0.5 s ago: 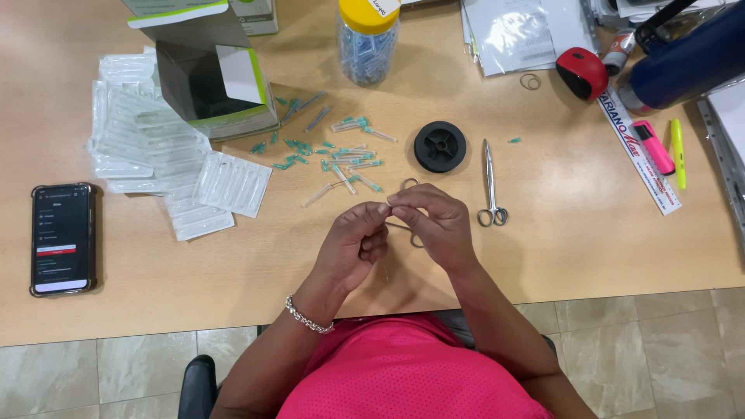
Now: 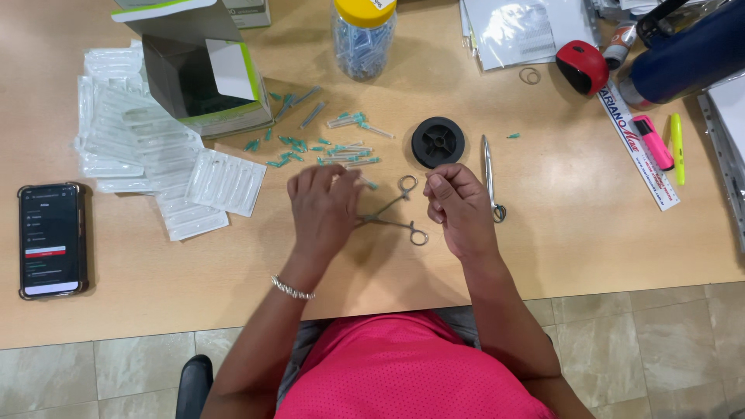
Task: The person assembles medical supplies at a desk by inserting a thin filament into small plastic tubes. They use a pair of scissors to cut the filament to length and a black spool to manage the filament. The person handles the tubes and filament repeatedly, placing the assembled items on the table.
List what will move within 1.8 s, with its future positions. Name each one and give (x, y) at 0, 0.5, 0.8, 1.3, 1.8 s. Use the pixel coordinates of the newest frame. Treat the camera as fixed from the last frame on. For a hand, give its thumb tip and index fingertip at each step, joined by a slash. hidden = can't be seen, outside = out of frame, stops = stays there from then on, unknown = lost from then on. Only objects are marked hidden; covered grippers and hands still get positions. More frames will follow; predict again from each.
thin dark filament: (433, 177) (451, 185) (451, 182) (412, 204) (394, 208)
needle with green hub: hidden hidden (337, 149) (342, 179) (357, 198)
left hand: (364, 186)/(359, 173) (348, 151)/(349, 142) (323, 137)/(328, 128) (335, 175)/(339, 168) (347, 190)/(348, 184)
right hand: (434, 179)/(430, 178) (387, 212)/(385, 209) (393, 210)/(394, 204) (394, 211)/(400, 206) (388, 219)/(388, 214)

